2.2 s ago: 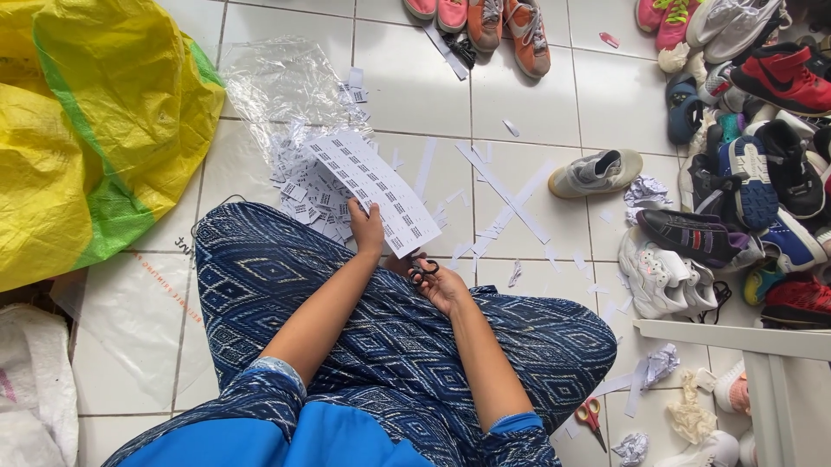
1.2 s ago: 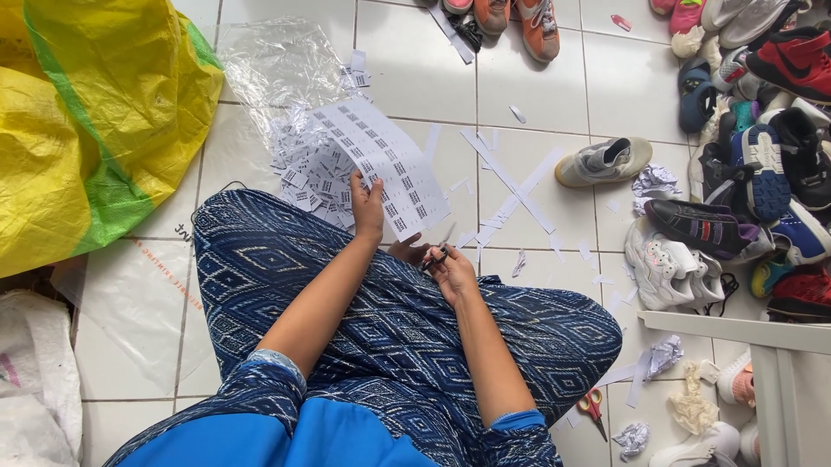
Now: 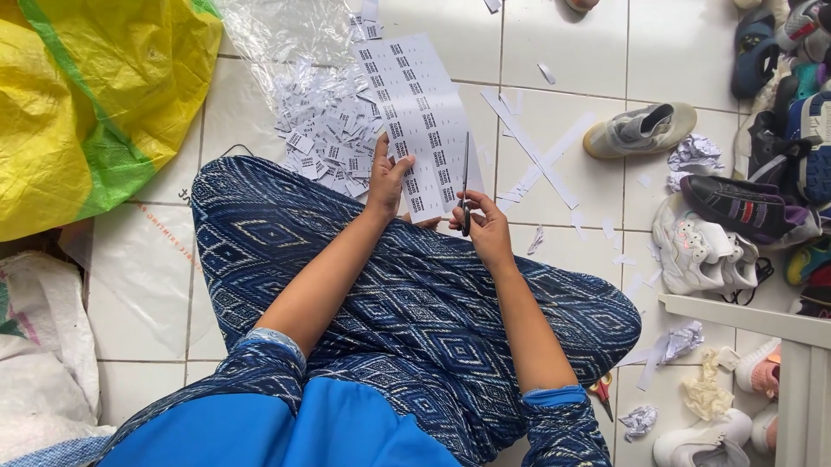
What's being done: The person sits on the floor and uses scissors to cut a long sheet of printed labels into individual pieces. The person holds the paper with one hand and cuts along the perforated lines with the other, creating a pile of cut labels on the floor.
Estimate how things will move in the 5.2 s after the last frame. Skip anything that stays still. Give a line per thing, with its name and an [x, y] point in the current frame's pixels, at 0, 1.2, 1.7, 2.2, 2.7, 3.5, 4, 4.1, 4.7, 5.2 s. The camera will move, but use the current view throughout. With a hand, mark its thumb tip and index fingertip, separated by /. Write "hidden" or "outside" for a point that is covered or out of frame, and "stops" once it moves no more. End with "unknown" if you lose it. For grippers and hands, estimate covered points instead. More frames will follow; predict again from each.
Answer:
white printed label sheet: [418, 127] [416, 122] [430, 134] [435, 142] [445, 152] [445, 147] [439, 159] [440, 156] [439, 154] [447, 157]
black-handled scissors: [465, 197] [450, 211] [454, 211] [461, 208] [463, 206] [463, 208] stops
left hand: [412, 155]/[398, 127] [403, 147]/[402, 138] [412, 151]/[410, 145] [418, 155]/[415, 146] [433, 171]/[430, 156] [433, 172]/[431, 157] [430, 161]/[428, 160] [432, 163]/[428, 162] [435, 167]/[433, 167] [442, 178]/[438, 177]
right hand: [454, 208]/[459, 192] [438, 220]/[437, 224] [440, 215]/[441, 224] [449, 209]/[452, 219] [447, 204]/[448, 211] [444, 207]/[446, 210] [438, 214]/[440, 217] [438, 213]/[441, 216] [438, 211]/[441, 218] [439, 206]/[439, 212]

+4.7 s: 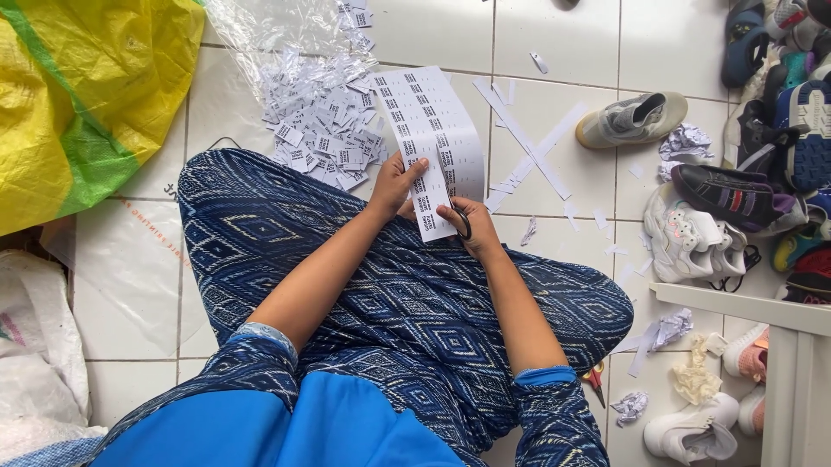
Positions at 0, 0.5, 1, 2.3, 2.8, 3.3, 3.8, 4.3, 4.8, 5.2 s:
white printed label sheet: [432, 147] [440, 150] [438, 151] [444, 160] [443, 163] [443, 171] [441, 174] [439, 177] stops
left hand: [428, 160]/[426, 160] [435, 171]/[431, 170] [435, 172]/[431, 170] [438, 177]/[434, 180] [438, 179]/[434, 180] [435, 172]/[433, 175] stops

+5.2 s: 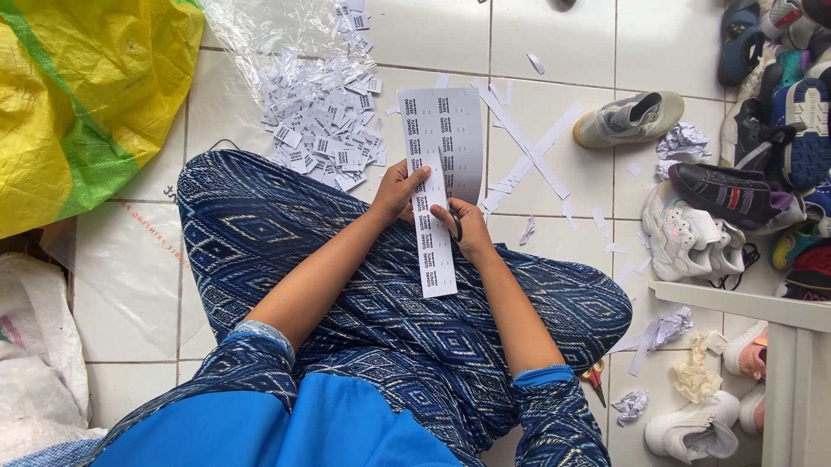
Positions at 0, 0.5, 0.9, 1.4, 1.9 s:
white printed label sheet: [438, 182] [443, 185] [443, 186] [441, 184] [411, 158]
left hand: [430, 168]/[429, 171] [433, 177]/[434, 180] [434, 178]/[435, 180] [432, 174]/[431, 175] [401, 144]/[401, 147]

